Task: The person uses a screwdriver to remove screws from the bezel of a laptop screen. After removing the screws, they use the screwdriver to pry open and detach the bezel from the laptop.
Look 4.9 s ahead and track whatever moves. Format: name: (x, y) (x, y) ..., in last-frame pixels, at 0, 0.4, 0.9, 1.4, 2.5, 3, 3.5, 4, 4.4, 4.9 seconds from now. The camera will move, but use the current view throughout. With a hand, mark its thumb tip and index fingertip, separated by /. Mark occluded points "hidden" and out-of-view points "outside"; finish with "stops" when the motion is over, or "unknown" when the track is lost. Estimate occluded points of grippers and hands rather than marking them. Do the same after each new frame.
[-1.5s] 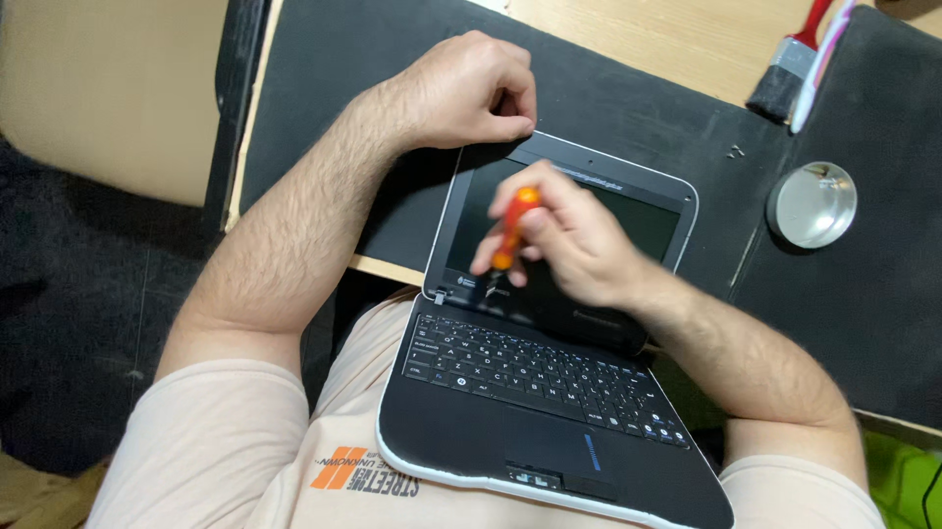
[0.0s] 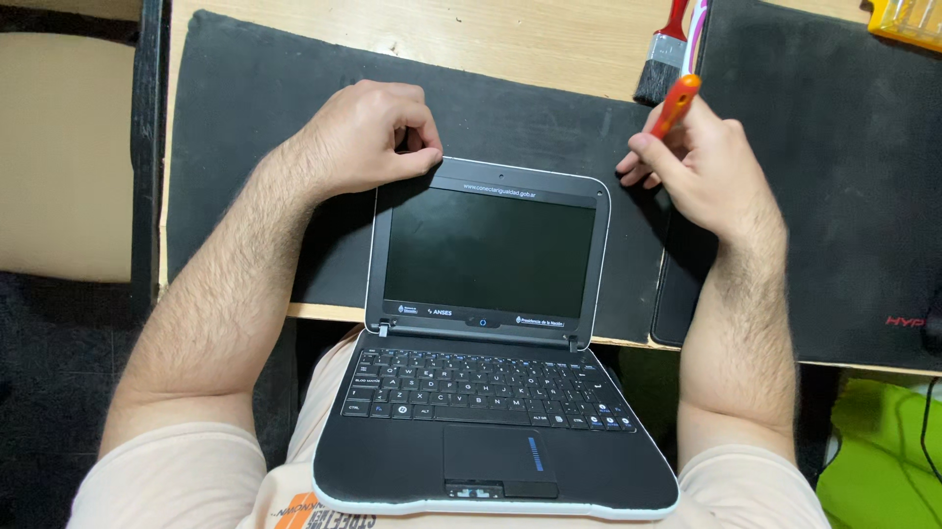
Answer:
red and orange screwdriver: (670, 113) (656, 108) (708, 95) (679, 97) (673, 160) (757, 182) (765, 185) (707, 180) (674, 174) (670, 175)
round metal tin: (709, 180) (709, 180) (709, 180) (709, 180) (709, 180) (709, 180) (732, 172) (757, 164) stops
left hand: (428, 151)/(427, 162) (427, 153)/(426, 162) (430, 152)/(427, 161) (429, 151)/(426, 161) (528, 200)/(548, 173) (546, 181)/(555, 176) (547, 179)/(556, 174) stops
right hand: (634, 138)/(645, 138) (627, 133)/(643, 134) (677, 106)/(679, 113) (650, 113)/(654, 117) (641, 168)/(702, 113) (728, 178)/(772, 151) (692, 191)/(773, 187) (688, 159)/(685, 158) (640, 173)/(702, 146) (630, 175)/(692, 151)

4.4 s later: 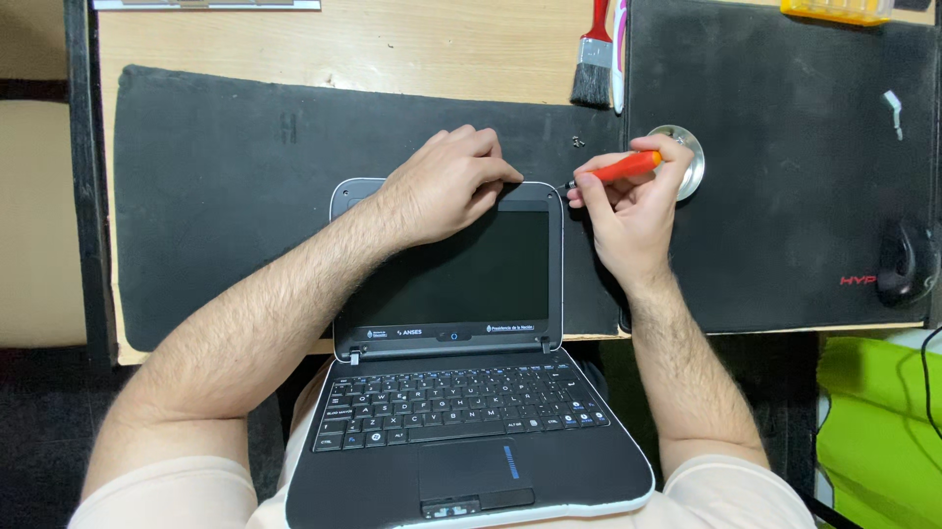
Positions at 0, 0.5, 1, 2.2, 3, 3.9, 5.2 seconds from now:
red and orange screwdriver: (615, 170) (612, 172) (598, 178) (622, 157) (625, 156) (638, 154) (644, 165)
left hand: (496, 184)/(510, 180) (498, 184)/(511, 180) (496, 185)/(509, 181) (512, 180)/(518, 180) stops
right hand: (585, 173)/(637, 142) (575, 176)/(628, 147) (563, 180)/(609, 159) (581, 166)/(645, 114) (585, 165)/(649, 117) (595, 154)/(679, 109) (598, 165)/(681, 121)

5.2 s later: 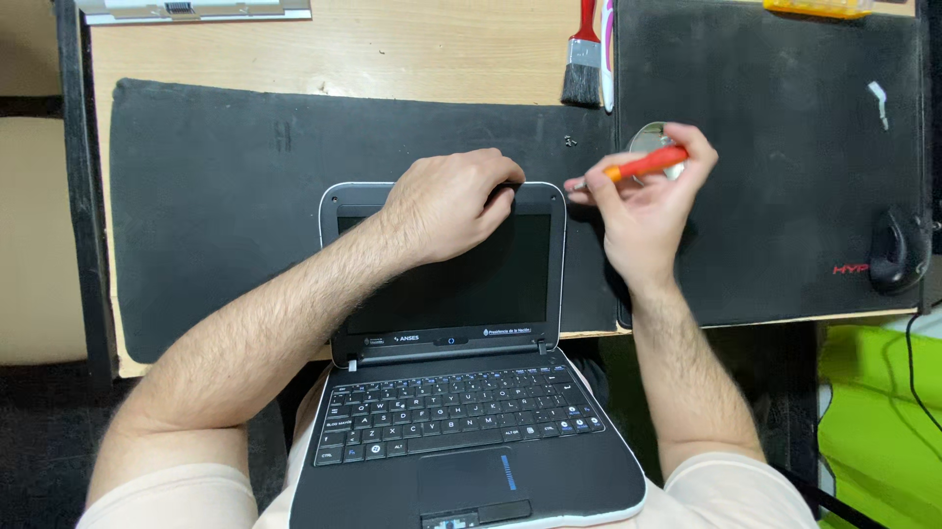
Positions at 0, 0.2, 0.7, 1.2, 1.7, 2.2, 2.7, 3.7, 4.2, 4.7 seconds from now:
red and orange screwdriver: (636, 168) (630, 201) (624, 211) (625, 211) (594, 222) (614, 207) (626, 196) (622, 216) (620, 225) (599, 222)
left hand: (506, 189)/(514, 180) (508, 189)/(513, 180) (509, 190)/(515, 178) (509, 186)/(508, 186) (515, 189)/(513, 186) (512, 189)/(512, 184) (513, 191)/(517, 180) (530, 197)/(554, 181) stops
right hand: (590, 168)/(672, 123) (587, 198)/(668, 164) (582, 201)/(661, 177) (589, 199)/(663, 182) (567, 210)/(615, 212) (575, 190)/(640, 189) (590, 188)/(651, 171) (586, 201)/(652, 194) (585, 206)/(653, 203) (567, 211)/(619, 207)

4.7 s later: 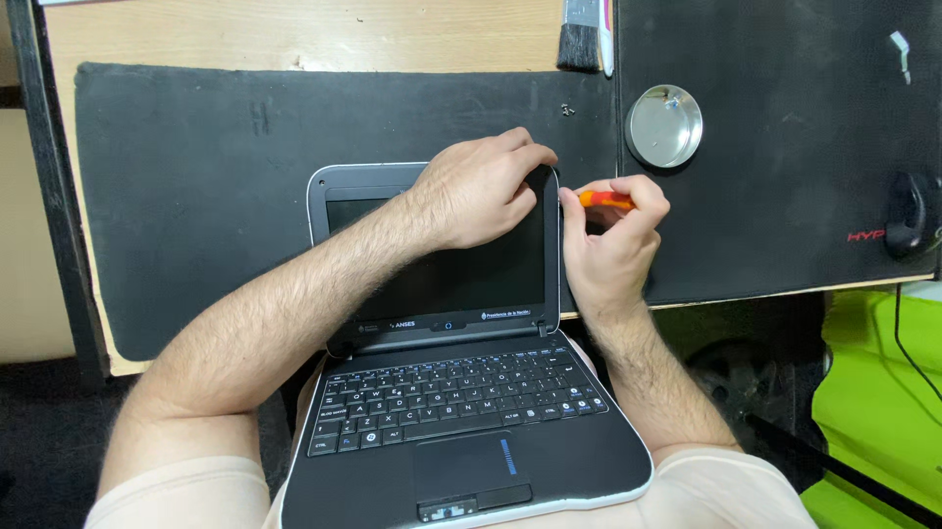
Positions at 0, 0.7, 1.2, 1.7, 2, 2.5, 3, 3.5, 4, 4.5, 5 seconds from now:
red and orange screwdriver: (599, 198) (587, 203) (593, 208) (621, 190) (624, 188) (631, 191) (623, 232) (619, 240) (615, 244) (605, 244) (616, 267)
right hand: (565, 188)/(619, 182) (558, 191)/(596, 197) (557, 191)/(606, 202) (584, 172)/(649, 167) (586, 173)/(652, 168) (595, 178)/(664, 166) (588, 224)/(653, 211) (580, 238)/(643, 230) (579, 240)/(637, 236) (564, 243)/(619, 229) (579, 266)/(640, 261)

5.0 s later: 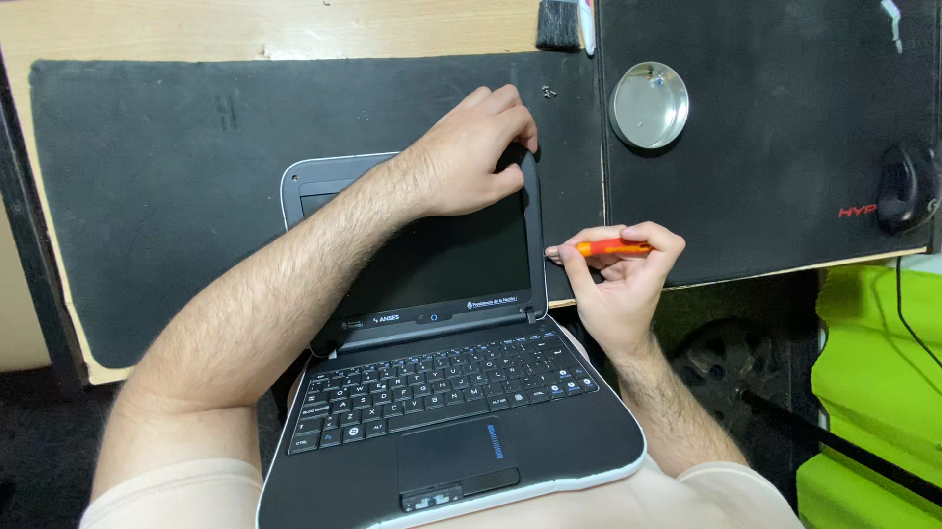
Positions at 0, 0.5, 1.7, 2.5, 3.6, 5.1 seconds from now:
red and orange screwdriver: (601, 248) (601, 260) (638, 59) (475, 77) (472, 88) (392, 83)
left hand: (511, 167)/(526, 152) (507, 166)/(526, 152) (562, 202)/(537, 154) (567, 202)/(572, 188) (566, 202)/(576, 188) (567, 215)/(555, 148)
right hand: (564, 249)/(624, 240) (566, 259)/(624, 254) (585, 55)/(662, 13) (459, 100)/(470, 59) (450, 108)/(468, 73) (378, 127)/(383, 74)

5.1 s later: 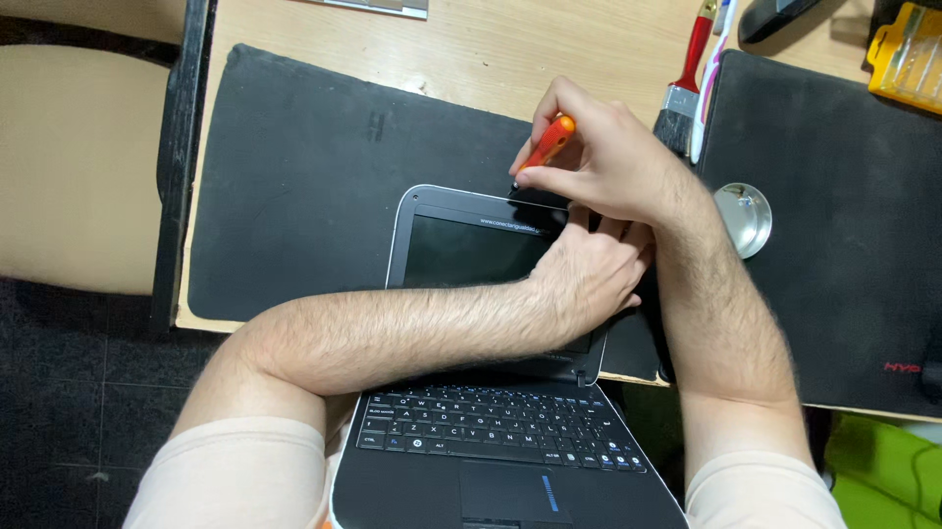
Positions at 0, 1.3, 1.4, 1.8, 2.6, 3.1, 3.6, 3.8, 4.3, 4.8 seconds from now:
red and orange screwdriver: (543, 150) (548, 144) (555, 140) (530, 135) (476, 141) (473, 152) (465, 136) (459, 143) (456, 154) (454, 165)
left hand: (638, 296)/(644, 234) (632, 292)/(640, 221) (627, 283)/(614, 214) (612, 293)/(601, 209) (613, 296)/(592, 217) (614, 298)/(597, 222) (616, 294)/(596, 211) (615, 296)/(589, 221) (619, 294)/(607, 210) (610, 280)/(584, 223)
right hand: (516, 180)/(541, 142) (526, 165)/(541, 139) (529, 159)/(551, 130) (511, 159)/(517, 124) (457, 160)/(473, 137) (452, 181)/(470, 150) (443, 160)/(461, 137) (438, 165)/(455, 141) (436, 181)/(454, 152) (440, 191)/(455, 164)

